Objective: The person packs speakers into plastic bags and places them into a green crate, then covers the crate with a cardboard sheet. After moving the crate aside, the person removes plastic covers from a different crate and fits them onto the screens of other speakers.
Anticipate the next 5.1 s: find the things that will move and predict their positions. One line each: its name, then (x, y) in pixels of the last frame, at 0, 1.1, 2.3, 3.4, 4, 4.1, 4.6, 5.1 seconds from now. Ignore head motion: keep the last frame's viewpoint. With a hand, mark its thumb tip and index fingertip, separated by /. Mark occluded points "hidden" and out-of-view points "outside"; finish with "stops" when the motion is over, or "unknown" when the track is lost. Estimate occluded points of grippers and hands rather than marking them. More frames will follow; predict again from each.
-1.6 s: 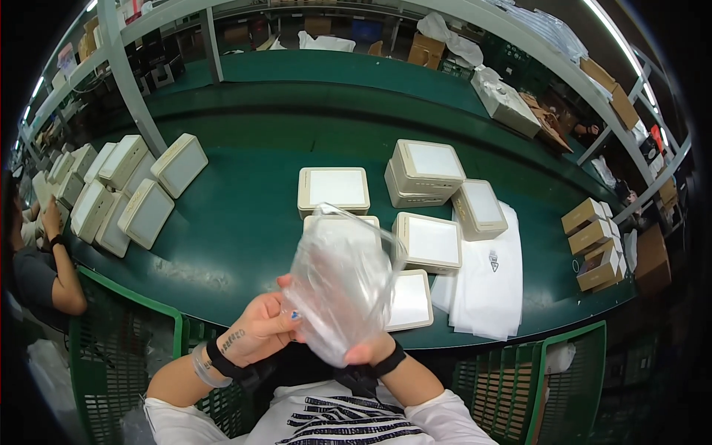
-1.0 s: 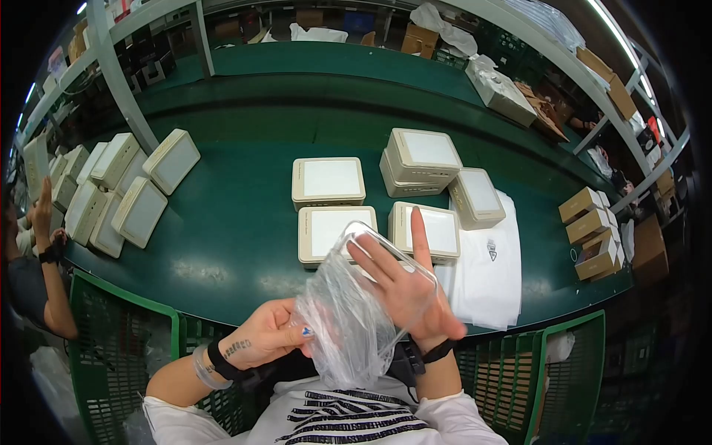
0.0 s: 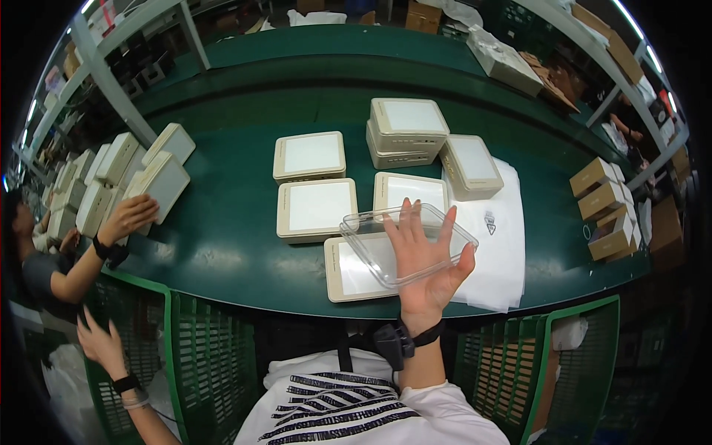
clear plastic screen cover: (408, 244) (372, 281) (453, 237) (373, 269) stops
clear plastic screen cover: (408, 247) (276, 329) (306, 328) (304, 322) (309, 325) (311, 320) (288, 255) (367, 214)
left hand: (106, 329)/(85, 313) (297, 380)/(275, 274) (340, 316)/(332, 244) (322, 344)/(334, 272) (323, 354)/(330, 283) (325, 352)/(328, 281) (261, 233)/(290, 221) (276, 193)/(342, 221)
right hand: (479, 247)/(450, 202) (396, 324)/(401, 256) (450, 295)/(430, 242) (403, 308)/(403, 244) (412, 303)/(399, 242) (413, 299)/(399, 241) (394, 313)/(395, 240) (422, 228)/(431, 192)

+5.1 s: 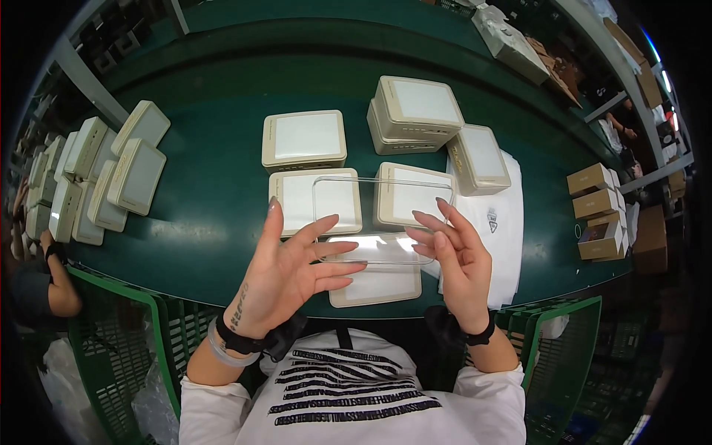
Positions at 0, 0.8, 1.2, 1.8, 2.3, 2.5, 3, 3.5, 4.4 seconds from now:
clear plastic screen cover: (375, 274) (375, 274) (375, 274) (375, 274) (375, 274) (375, 274) (375, 274) (385, 267) (434, 52)
clear plastic screen cover: (376, 220) (430, 193) (426, 194) (422, 192) (419, 196) (419, 193) (432, 187) (432, 76) hidden
cream speaker with screen: (375, 274) (375, 274) (375, 274) (375, 274) (375, 274) (375, 274) (375, 274) (382, 266) (431, 62)
cream speaker with screen: (414, 196) (414, 196) (414, 196) (419, 197) (416, 200) (416, 197) (429, 192) (428, 85) (421, 98)
left hand: (267, 199)/(343, 223) (351, 205)/(342, 172) (384, 215)/(393, 152) (379, 224)/(392, 159) (379, 223)/(391, 165) (378, 217)/(390, 158) (386, 248)/(383, 185) (382, 302)/(405, 234) (226, 136)/(225, 113)
right hand: (436, 238)/(447, 195) (461, 206)/(468, 186) (453, 201)/(460, 185) (442, 230)/(459, 169) (442, 235)/(449, 170) (443, 230)/(450, 164) (451, 223)/(436, 155) (451, 113)/(435, 55) (463, 104)/(448, 20)

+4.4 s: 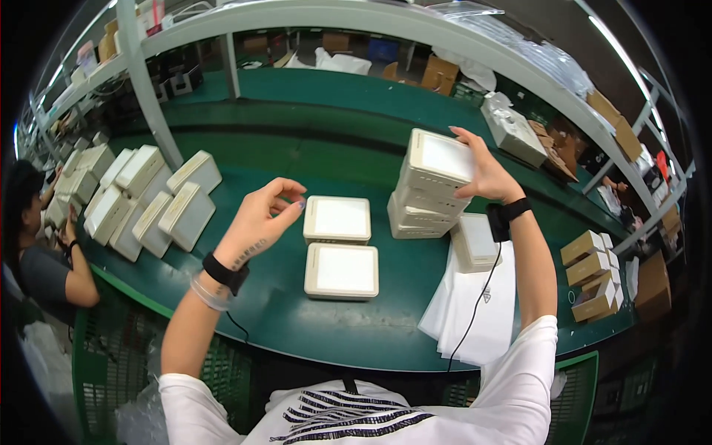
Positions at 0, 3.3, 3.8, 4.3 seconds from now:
cream speaker with screen: (441, 164) (445, 179) stops

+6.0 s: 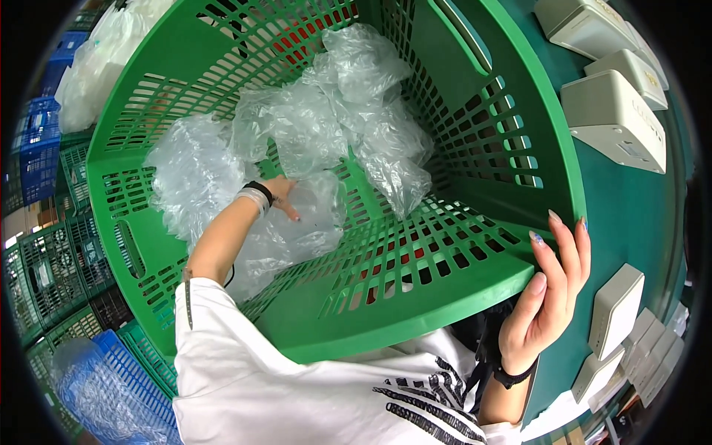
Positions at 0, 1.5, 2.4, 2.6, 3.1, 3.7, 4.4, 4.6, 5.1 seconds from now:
bundle of bagged plastic covers: (298, 222) (308, 225) (317, 220) (325, 192) outside (675, 262) (665, 279) stops
clear plastic bag: hidden hidden hidden hidden hidden hidden (666, 258) (680, 238) (616, 405)
clear plastic screen cover: hidden hidden hidden hidden hidden hidden hidden (678, 238) (616, 405)
clear plastic screen cover: hidden hidden hidden hidden hidden hidden hidden (678, 238) (615, 406)
left hand: (294, 223)/(292, 192) (296, 237)/(298, 193) (306, 239)/(304, 200) (312, 225)/(304, 179) (133, 14)/outside (680, 246)/(672, 238) (650, 279)/(671, 225) (668, 258)/(676, 200) (639, 373)/(615, 397)
right hand: (540, 272)/(534, 239) (542, 282)/(535, 241) (544, 288)/(543, 240) (545, 285)/(543, 239) (538, 309)/(552, 298) (540, 379)/(549, 363) (517, 377)/(536, 356) (520, 383)/(536, 363) (601, 441)/(638, 381)

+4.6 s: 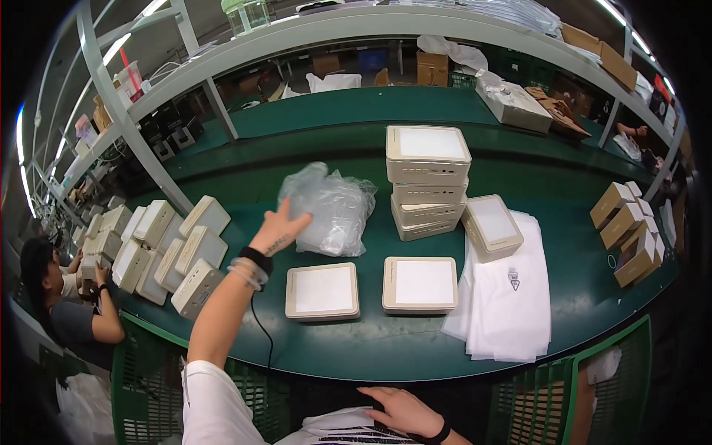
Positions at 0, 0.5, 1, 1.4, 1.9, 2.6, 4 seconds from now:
clear plastic bag: (308, 195) (374, 325) (351, 342) (360, 374) (175, 435) hidden hidden
clear plastic screen cover: (308, 197) (378, 320) (364, 306) (396, 335) (399, 349) (440, 371) (427, 291)
clear plastic screen cover: (308, 197) (376, 325) (360, 311) (391, 338) (402, 352) (383, 372) (386, 340)
left hand: (312, 222)/(284, 200) (303, 319)/(382, 317) (339, 369)/(353, 343) (331, 394)/(340, 387) (152, 414)/(137, 402) (394, 417)/(369, 333) (373, 374)/(381, 309)
right hand: (368, 411)/(363, 390) (424, 338)/(397, 260) (355, 421)/(337, 342) (421, 381)/(411, 263) (462, 345)/(427, 271) (439, 389)/(483, 277) (441, 319)/(436, 251)

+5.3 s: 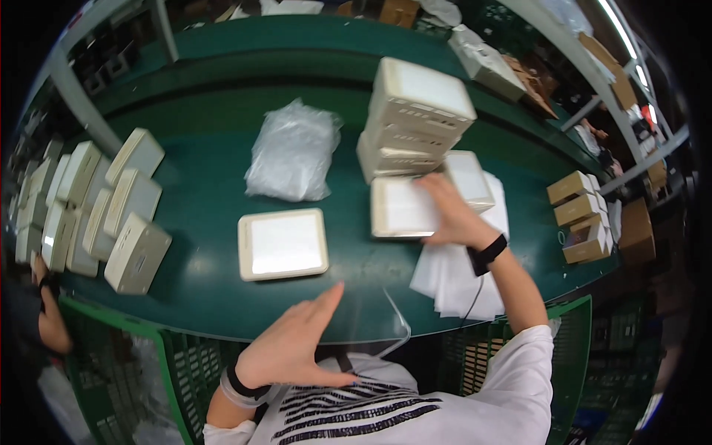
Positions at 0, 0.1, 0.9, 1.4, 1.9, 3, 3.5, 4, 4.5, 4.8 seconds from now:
cream speaker with screen: (283, 245) (283, 245) (283, 245) (285, 247) (284, 235) (430, 184) (425, 205) (416, 211) stops
cream speaker with screen: (138, 255) (138, 255) (138, 255) (138, 255) (138, 255) (138, 255) (138, 255) (140, 249) (286, 273) (317, 293)
clear plastic screen cover: (408, 206) (416, 195) (433, 200) (433, 200) (433, 200) hidden hidden hidden hidden hidden
clear plastic screen cover: (365, 323) (333, 299) (248, 255) (260, 253) (268, 227) (437, 181) (426, 204) (423, 211) stops
left hand: (350, 375)/(333, 280) (344, 365)/(303, 267) (281, 322)/(231, 272) (254, 284)/(235, 213) (249, 285)/(249, 211) (395, 195)/(376, 180) (383, 210)/(371, 194) (139, 267)/(111, 241) (269, 310)/(257, 268) (313, 348)/(329, 356)
right hand: (424, 241)/(415, 185) (428, 233)/(420, 182) (308, 290)/(286, 222) (321, 285)/(285, 229) (327, 273)/(303, 193) (472, 204)/(472, 190) (453, 226)/(445, 217) (417, 301)/(428, 274) (375, 317)/(342, 292) (392, 323)/(370, 282)

